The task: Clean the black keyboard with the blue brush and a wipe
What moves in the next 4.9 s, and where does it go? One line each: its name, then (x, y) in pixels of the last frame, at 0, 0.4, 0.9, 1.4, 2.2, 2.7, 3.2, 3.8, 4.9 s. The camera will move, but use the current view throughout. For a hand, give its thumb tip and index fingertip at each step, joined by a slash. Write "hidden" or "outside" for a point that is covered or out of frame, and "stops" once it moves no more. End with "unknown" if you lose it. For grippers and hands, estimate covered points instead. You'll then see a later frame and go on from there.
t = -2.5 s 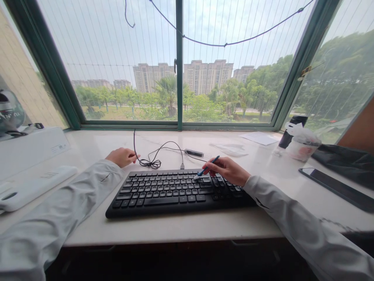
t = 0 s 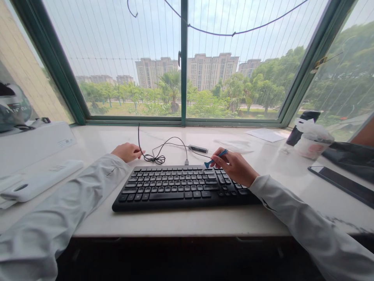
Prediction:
small blue cleaning brush: (216, 158) (214, 158) (147, 153) (143, 160) (173, 160) (194, 160) (217, 159) (224, 157) (197, 152)
left hand: (145, 153)/(139, 159) (146, 153)/(139, 158) (143, 151)/(139, 157) (144, 151)/(140, 157) (144, 151)/(140, 158) (144, 151)/(140, 158) (143, 152)/(140, 158) (143, 152)/(140, 158) (143, 145)/(138, 152)
right hand: (212, 158)/(214, 163) (211, 158)/(209, 162) (143, 154)/(145, 161) (140, 160)/(142, 165) (168, 161)/(171, 165) (188, 160)/(193, 165) (210, 160)/(214, 164) (218, 158)/(221, 162) (193, 153)/(196, 155)

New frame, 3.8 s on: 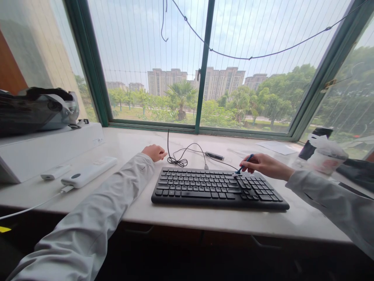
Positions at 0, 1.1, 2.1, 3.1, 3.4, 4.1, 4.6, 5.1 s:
small blue cleaning brush: (245, 164) (219, 157) (223, 161) (221, 161) (220, 160) (220, 159) (219, 159) (225, 153)
right hand: (240, 164)/(241, 168) (216, 158)/(218, 160) (217, 159)/(216, 163) (214, 163)/(215, 164) (214, 163)/(214, 166) (214, 161)/(213, 162) (215, 162)/(211, 163) (220, 155)/(220, 156)

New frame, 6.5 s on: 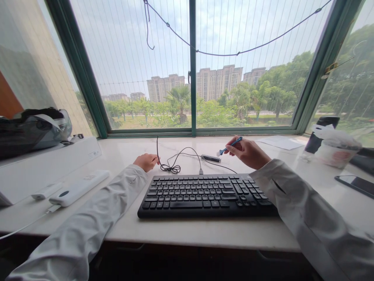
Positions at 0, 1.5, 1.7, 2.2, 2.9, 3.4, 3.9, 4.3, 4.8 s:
small blue cleaning brush: (230, 146) (218, 157) (211, 161) (173, 168) (160, 175) (171, 174) (187, 175) (208, 175) (237, 174)
right hand: (226, 147)/(227, 149) (215, 155)/(217, 161) (210, 160)/(213, 162) (172, 169)/(175, 170) (161, 174)/(162, 175) (171, 174)/(173, 175) (188, 174)/(190, 175) (208, 175)/(210, 175) (235, 174)/(239, 176)

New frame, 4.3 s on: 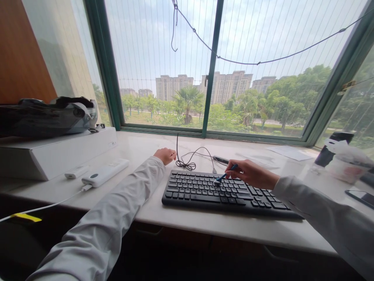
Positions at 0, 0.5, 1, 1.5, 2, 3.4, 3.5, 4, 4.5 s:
small blue cleaning brush: (226, 174) (253, 176) (260, 170) (189, 166) (177, 173) (212, 177) (215, 177) (233, 179) (251, 180)
right hand: (227, 174)/(228, 175) (253, 176)/(255, 178) (258, 171)/(258, 174) (190, 166)/(191, 167) (179, 174)/(177, 174) (213, 176)/(213, 178) (215, 176)/(216, 178) (233, 178)/(235, 181) (251, 180)/(254, 182)

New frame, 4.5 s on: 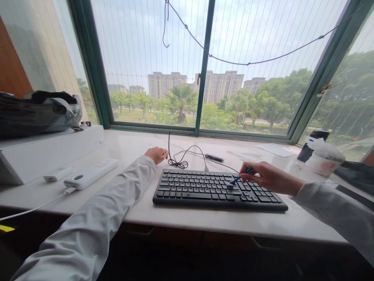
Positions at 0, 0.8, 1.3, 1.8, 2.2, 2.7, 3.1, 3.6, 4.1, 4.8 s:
small blue cleaning brush: (240, 176) (254, 172) (202, 169) (166, 174) (166, 173) (173, 177) (183, 177) (200, 178) (214, 179) (238, 180)
right hand: (240, 176)/(242, 179) (252, 172)/(255, 175) (201, 169)/(204, 171) (169, 174)/(168, 176) (167, 173)/(168, 175) (174, 176)/(175, 177) (185, 176)/(186, 177) (200, 177)/(202, 179) (215, 179)/(218, 181) (239, 179)/(241, 182)

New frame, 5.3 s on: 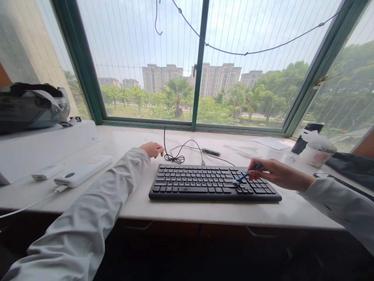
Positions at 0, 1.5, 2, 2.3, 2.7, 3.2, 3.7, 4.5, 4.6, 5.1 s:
small blue cleaning brush: (248, 174) (164, 175) (175, 175) (184, 176) (198, 177) (221, 178) (245, 178) (267, 171) (260, 167) (177, 178)
left hand: (165, 151)/(162, 157) (166, 169)/(164, 168) stops
right hand: (249, 174)/(251, 175) (164, 175)/(164, 176) (175, 175)/(175, 177) (184, 176)/(184, 178) (198, 177)/(199, 178) (222, 178)/(222, 180) (245, 179)/(247, 180) (267, 172)/(265, 173) (259, 169)/(259, 170) (174, 180)/(182, 180)

